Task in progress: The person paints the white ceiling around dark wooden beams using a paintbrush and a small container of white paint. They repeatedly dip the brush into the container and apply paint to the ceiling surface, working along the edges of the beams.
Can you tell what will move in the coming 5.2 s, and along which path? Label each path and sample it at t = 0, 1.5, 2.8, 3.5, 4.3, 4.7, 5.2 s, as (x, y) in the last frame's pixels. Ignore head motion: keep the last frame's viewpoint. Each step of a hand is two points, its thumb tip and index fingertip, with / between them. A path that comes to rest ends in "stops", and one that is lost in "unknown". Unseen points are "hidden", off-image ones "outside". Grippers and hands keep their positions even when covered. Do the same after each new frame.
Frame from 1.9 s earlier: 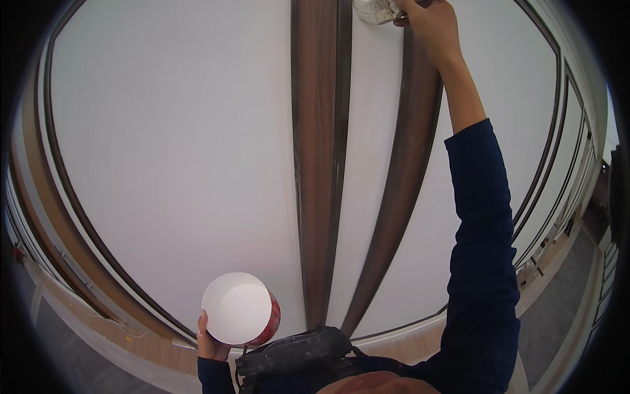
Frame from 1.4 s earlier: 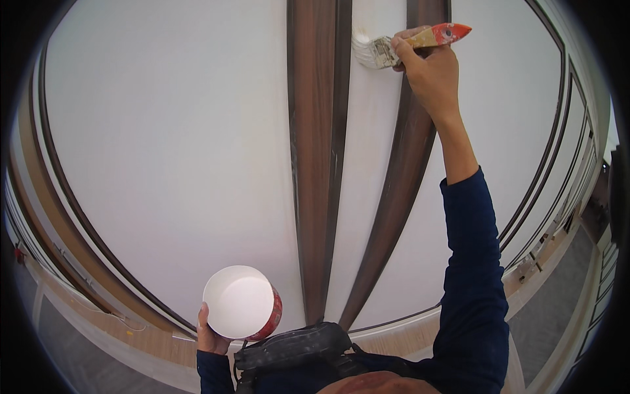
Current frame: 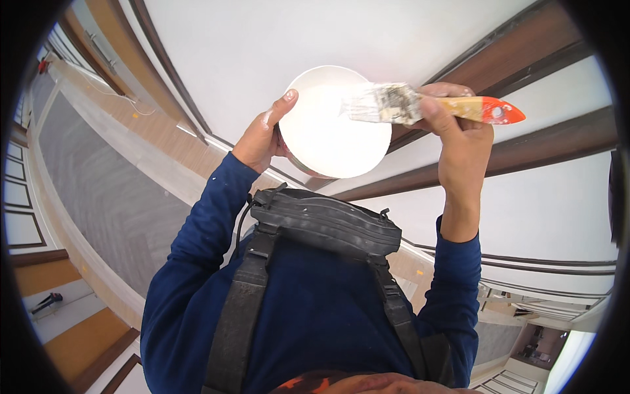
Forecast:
red and white paint container: (335, 122) (335, 113) (331, 113) (325, 111) (324, 112) (322, 110) (351, 116)
paintbrush with orange-tipped handle: (431, 106) hidden hidden hidden hidden (462, 139) (425, 122)
left hand: (289, 89)/(298, 104) (293, 81)/(320, 86) (287, 82)/(313, 86) (278, 88)/(305, 89) (285, 83)/(309, 87) (282, 81)/(305, 88) (320, 82)/(326, 98)

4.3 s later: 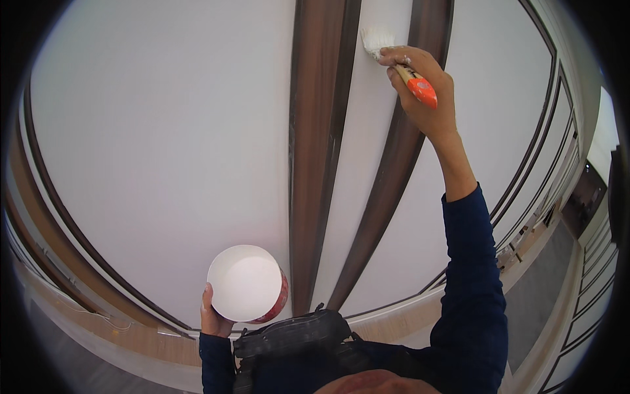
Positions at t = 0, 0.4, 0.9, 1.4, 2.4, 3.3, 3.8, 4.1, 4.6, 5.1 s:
red and white paint container: (247, 284) (245, 283) (266, 275) (259, 274) (262, 271) (272, 265) (262, 269) stops
paintbrush with orange-tipped handle: (397, 65) (350, 225) (304, 250) (278, 260) (302, 237) outside outside outside outside outside
left hand: (206, 282)/(225, 271) (203, 282)/(223, 273) (225, 270)/(242, 271) (224, 267)/(244, 276) (217, 262)/(240, 256) (223, 252)/(250, 246) (215, 262)/(239, 253) stops
right hand: (394, 69)/(387, 59) (348, 227)/(342, 222) (290, 257)/(292, 254) (264, 268)/(268, 264) (311, 225)/(303, 225) outside outside outside outside outside

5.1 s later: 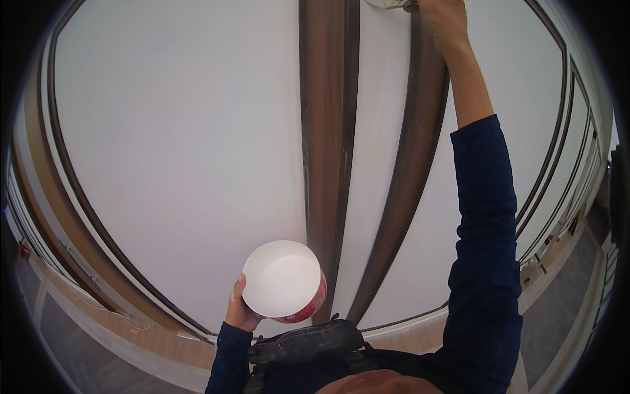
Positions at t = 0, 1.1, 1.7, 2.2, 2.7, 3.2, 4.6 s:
paintbrush with orange-tipped handle: (396, 3) (409, 42) outside hidden hidden hidden (409, 44)
right hand: outside (395, 38)/(398, 37) outside outside outside outside (399, 43)/(401, 47)

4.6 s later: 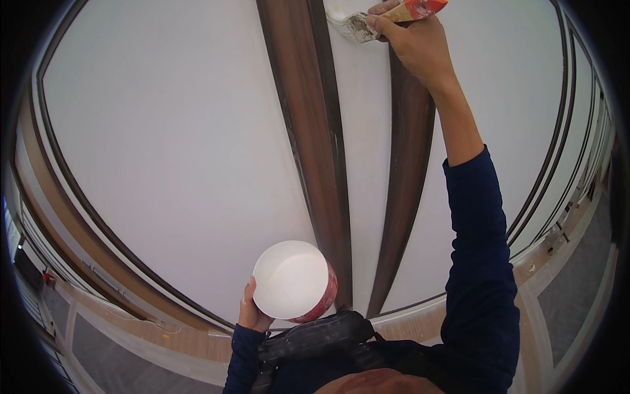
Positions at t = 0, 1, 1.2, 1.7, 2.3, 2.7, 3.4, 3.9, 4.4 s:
red and white paint container: (293, 282) (293, 286) (303, 277) (303, 283) (310, 278) (315, 275) (306, 276) (296, 278) (300, 278)
paintbrush with orange-tipped handle: (384, 17) (381, 182) (336, 232) (302, 273) (342, 238) (355, 223) (400, 118) (389, 71) (374, 122)
left hand: (249, 276)/(272, 268) (252, 280)/(272, 272) (261, 270)/(280, 269) (259, 267)/(282, 268) (262, 266)/(285, 266) (267, 263)/(291, 261) (264, 265)/(287, 259) (252, 271)/(276, 263) (256, 271)/(279, 263)
right hand: (372, 17)/(376, 22) (371, 183)/(374, 181) (322, 240)/(325, 234) (296, 282)/(293, 276) (345, 228)/(343, 228) (369, 213)/(360, 215) (389, 116)/(396, 107) (376, 76)/(373, 72) (372, 113)/(370, 111)

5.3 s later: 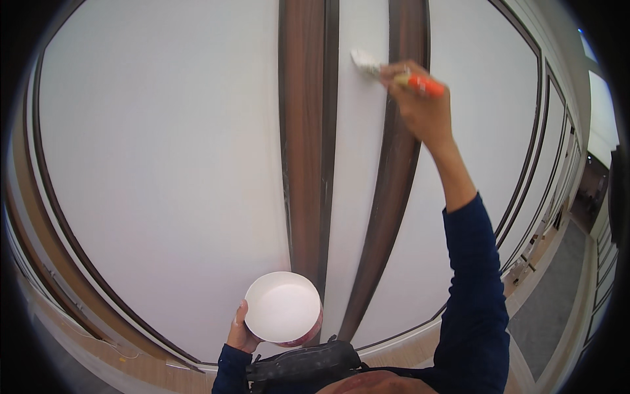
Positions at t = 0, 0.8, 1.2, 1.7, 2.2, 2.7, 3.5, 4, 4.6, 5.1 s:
paintbrush with orange-tipped handle: (396, 76) (389, 88) (386, 94) (361, 202) (384, 142) (389, 149) (427, 125) (390, 113) (373, 161) (385, 144)
right hand: (386, 81)/(387, 79) outside (377, 98)/(376, 96) (359, 206)/(357, 201) (372, 140)/(372, 138) (377, 155)/(380, 151) (394, 93)/(395, 93) (379, 104)/(380, 105) (363, 159)/(364, 157) (371, 140)/(373, 139)

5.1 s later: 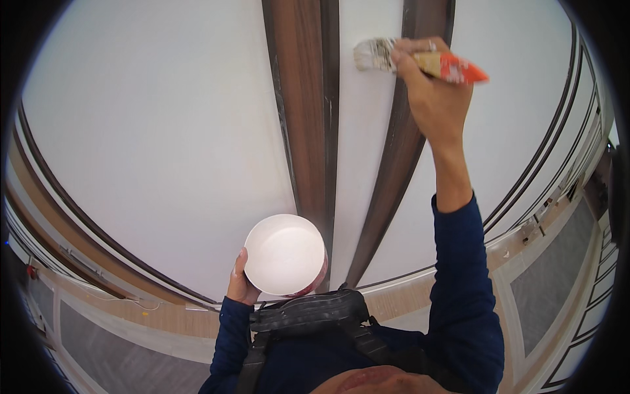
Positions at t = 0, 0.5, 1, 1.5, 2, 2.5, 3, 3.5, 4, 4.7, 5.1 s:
paintbrush with orange-tipped handle: (415, 61) (404, 79) (394, 96) (383, 163) (392, 125) (397, 90) (381, 150) (373, 185) (435, 97) (449, 42) (384, 166)
right hand: (397, 55)/(399, 54) outside (382, 91)/(383, 89) (377, 158)/(377, 159) (387, 123)/(387, 120) (381, 95)/(385, 94) (374, 148)/(377, 145) (367, 185)/(368, 181) (402, 109)/(405, 108) (400, 14)/(401, 17) (378, 156)/(384, 159)

